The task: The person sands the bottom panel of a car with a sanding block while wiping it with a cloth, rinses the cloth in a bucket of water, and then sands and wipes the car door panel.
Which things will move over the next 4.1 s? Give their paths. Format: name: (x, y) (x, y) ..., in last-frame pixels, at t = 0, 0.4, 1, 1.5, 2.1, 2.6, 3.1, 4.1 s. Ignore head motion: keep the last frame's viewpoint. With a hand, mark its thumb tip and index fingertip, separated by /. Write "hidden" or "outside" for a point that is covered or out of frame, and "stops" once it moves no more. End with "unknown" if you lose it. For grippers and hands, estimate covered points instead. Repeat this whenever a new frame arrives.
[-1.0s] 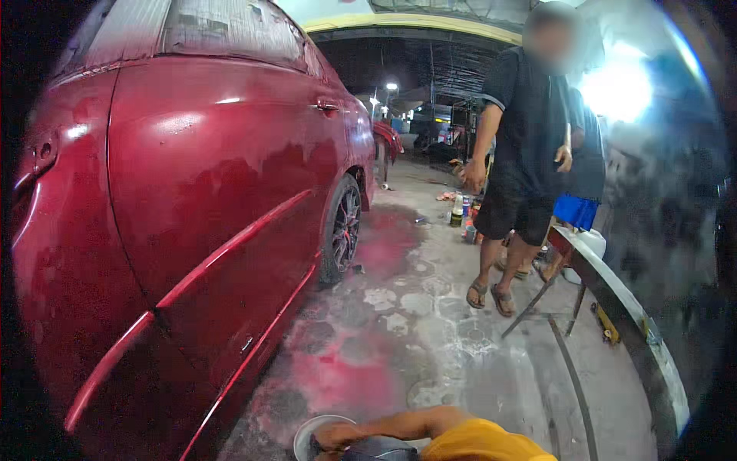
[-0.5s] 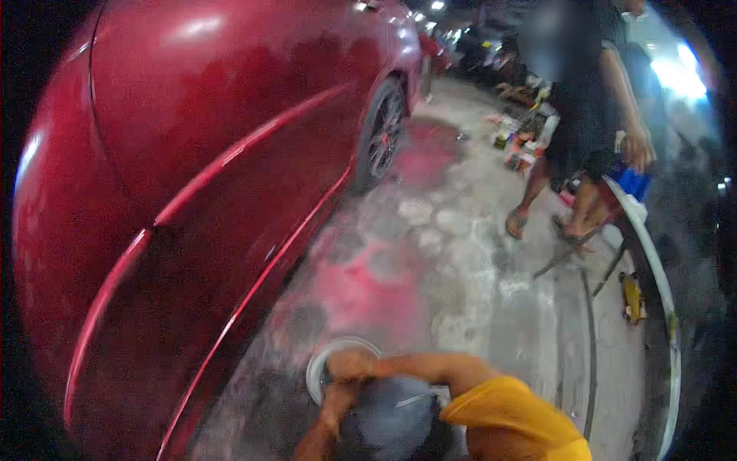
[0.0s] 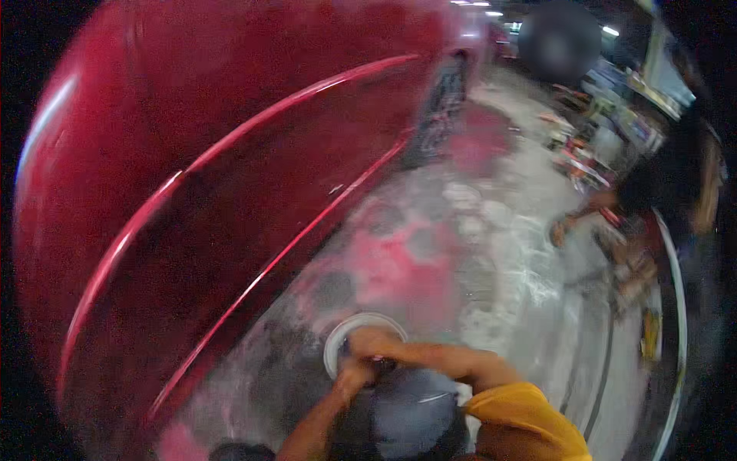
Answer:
pale pink cloth: hidden hidden hidden (378, 341) (226, 249) (167, 315) (140, 358) (165, 299)
sanding block with dark sandpaper: hidden hidden (397, 319) (402, 293) (356, 271) (300, 246) (252, 231) (228, 275)
left hand: (377, 362)/(374, 357) (389, 363)/(384, 361) (396, 346)/(393, 340) (365, 310)/(377, 312) (282, 254)/(280, 236) (172, 322)/(162, 316) (141, 363)/(128, 357) (170, 310)/(163, 310)
right hand: (360, 347)/(364, 344) (376, 344)/(374, 331) (396, 304)/(388, 304) (410, 272)/(392, 282) (368, 247)/(350, 255) (290, 245)/(291, 233) (245, 242)/(259, 210) (216, 289)/(235, 279)

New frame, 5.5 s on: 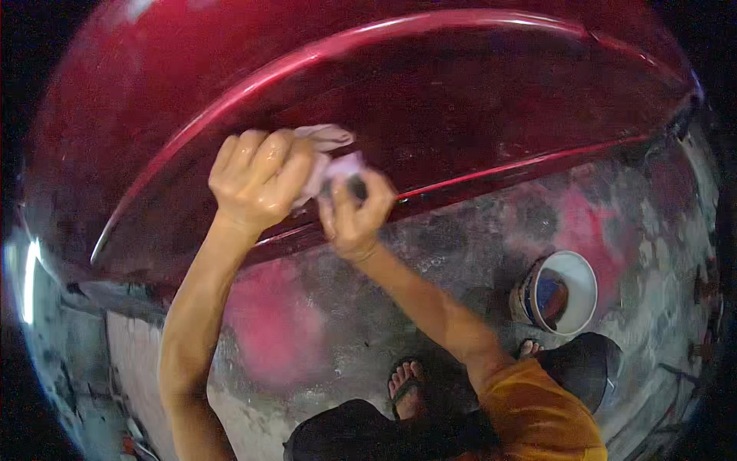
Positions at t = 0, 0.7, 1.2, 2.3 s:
pale pink cloth: (313, 152) (255, 186) (405, 104) (409, 117)
sanding block with dark sandpaper: (346, 181) (489, 148) (521, 121) (450, 133)
left hand: (306, 155)/(295, 149) (259, 180)/(246, 164) (400, 105)/(395, 92) (386, 127)/(403, 108)
right hand: (343, 191)/(358, 175) (464, 142)/(499, 135) (495, 126)/(523, 126) (423, 141)/(458, 126)

